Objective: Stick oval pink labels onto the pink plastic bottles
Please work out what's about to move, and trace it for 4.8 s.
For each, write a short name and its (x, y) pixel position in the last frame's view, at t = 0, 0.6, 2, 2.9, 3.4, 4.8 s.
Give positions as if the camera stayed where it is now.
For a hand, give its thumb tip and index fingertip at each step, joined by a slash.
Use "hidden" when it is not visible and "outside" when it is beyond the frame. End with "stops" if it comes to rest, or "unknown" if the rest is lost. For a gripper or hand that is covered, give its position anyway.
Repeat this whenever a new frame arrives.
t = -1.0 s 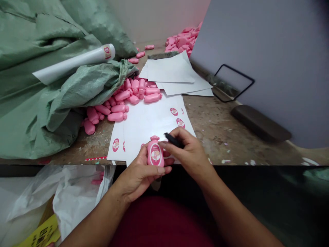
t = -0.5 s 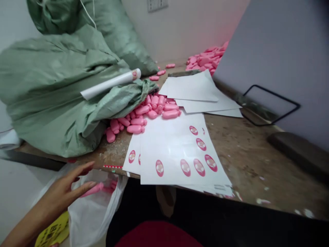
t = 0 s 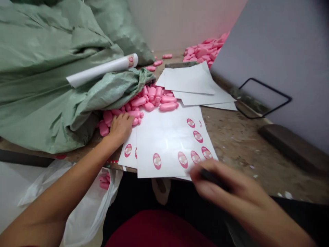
pink plastic bottle: (134, 121) (146, 140) (153, 147) (160, 157) (160, 156) hidden
pink plastic bottle: (103, 128) (103, 128) (103, 128) (103, 128) (103, 128) (112, 130)
black pen-like tool: (213, 179) (169, 157) hidden hidden (179, 152) (195, 145)
left hand: (129, 125)/(133, 122) (152, 140)/(148, 135) (160, 143)/(159, 138) (153, 140)/(166, 145) (170, 162)/(166, 145) (118, 131)/(115, 121)
right hand: (191, 176)/(186, 175) (167, 155)/(165, 158) (166, 150)/(169, 157) (165, 153)/(168, 161) (172, 149)/(174, 154) (195, 144)/(197, 152)

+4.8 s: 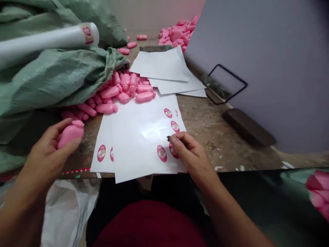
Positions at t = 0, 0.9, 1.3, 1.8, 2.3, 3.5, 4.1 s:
pink plastic bottle: (70, 134) (140, 138) (140, 138) (139, 138) (139, 139) (137, 139) (148, 159)
black pen-like tool: (170, 139) (166, 149) (162, 148) (164, 149) (165, 148) hidden hidden
oval pink label: (162, 154) (162, 154) (162, 154) (162, 154) (154, 154) (157, 151) (151, 165)
left hand: (82, 134)/(78, 121) (144, 135)/(143, 129) (144, 136)/(144, 130) (143, 136)/(143, 128) (144, 137)/(143, 129) (141, 136)/(140, 130) (133, 136)/(152, 138)
right hand: (170, 137)/(172, 145) (161, 146)/(162, 149) (157, 145)/(157, 148) (162, 147)/(160, 149) (160, 146)/(159, 148) (160, 145)/(170, 153) (154, 152)/(159, 159)

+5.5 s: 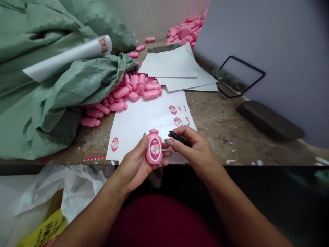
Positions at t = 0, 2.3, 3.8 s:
pink plastic bottle: (90, 122) outside (13, 238)
black pen-like tool: (178, 139) (80, 211) hidden
white plastic bag: (75, 192) (75, 192) (88, 197)
left hand: (151, 131)/(160, 134) outside outside/(13, 236)
right hand: (166, 139)/(170, 140) (76, 216)/(78, 213) (118, 166)/(117, 161)

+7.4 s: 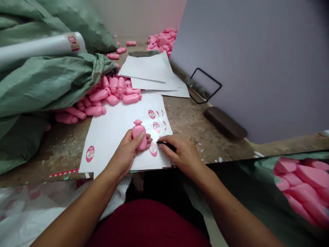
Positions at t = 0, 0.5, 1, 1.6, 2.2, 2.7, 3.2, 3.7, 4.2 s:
pink plastic bottle: (139, 136) (134, 136) (135, 136) (135, 136) (136, 136) (138, 140) (141, 151) stops
oval pink label: (153, 149) (153, 149) (153, 149) (153, 149) (153, 149) (155, 146) (143, 155) stops
left hand: (144, 132)/(143, 131) (137, 131)/(137, 127) (138, 132)/(138, 128) (136, 130)/(139, 129) (137, 130)/(139, 129) (140, 132)/(142, 130) (131, 131)/(148, 135) stops
right hand: (162, 145)/(157, 142) (159, 144)/(158, 146) (157, 144)/(156, 146) (155, 143)/(161, 146) (156, 145)/(159, 145) (158, 138)/(165, 145) (147, 146)/(153, 153) stops

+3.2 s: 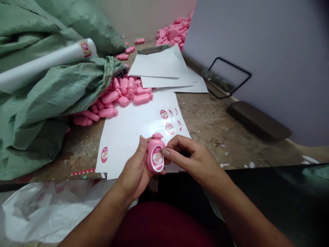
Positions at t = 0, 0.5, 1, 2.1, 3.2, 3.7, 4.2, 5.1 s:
black pen-like tool: hidden hidden hidden (170, 145) (169, 146) (173, 148) (152, 158) (183, 145)
left hand: (144, 133)/(162, 137) (144, 134)/(161, 138) (144, 134)/(160, 137) (173, 169)/(164, 143) (85, 105)/(85, 105) (94, 100)/(98, 96) unknown
right hand: (161, 149)/(168, 157) (161, 149)/(167, 156) (160, 148)/(167, 155) (158, 146)/(165, 140) (160, 146)/(161, 143) (163, 148)/(162, 144) (144, 158)/(145, 157) (179, 144)/(175, 145)

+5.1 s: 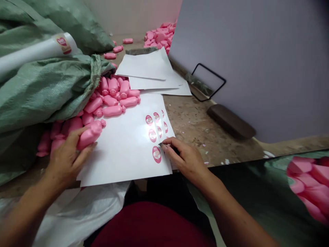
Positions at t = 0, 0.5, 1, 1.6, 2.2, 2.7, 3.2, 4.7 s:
pink plastic bottle: (90, 135) (142, 138) (142, 137) (141, 137) (139, 137) (148, 153) (146, 156) (78, 208)
black pen-like tool: (169, 146) (168, 147) (168, 149) (167, 148) (176, 144) hidden hidden (168, 147)
oval pink label: (157, 154) (157, 154) (157, 154) (157, 153) (157, 151) (152, 160) (147, 160) hidden
left hand: (95, 144)/(96, 136) (149, 136)/(144, 129) (149, 136)/(144, 130) (148, 134)/(143, 130) (144, 133)/(142, 129) (142, 133)/(154, 137) (139, 134)/(155, 142) (82, 215)/(91, 196)
right hand: (165, 146)/(161, 147) (164, 146)/(161, 147) (163, 147)/(162, 149) (162, 146)/(160, 147) (162, 144)/(171, 150) (156, 147)/(162, 153) (150, 148)/(159, 155) (152, 148)/(160, 145)

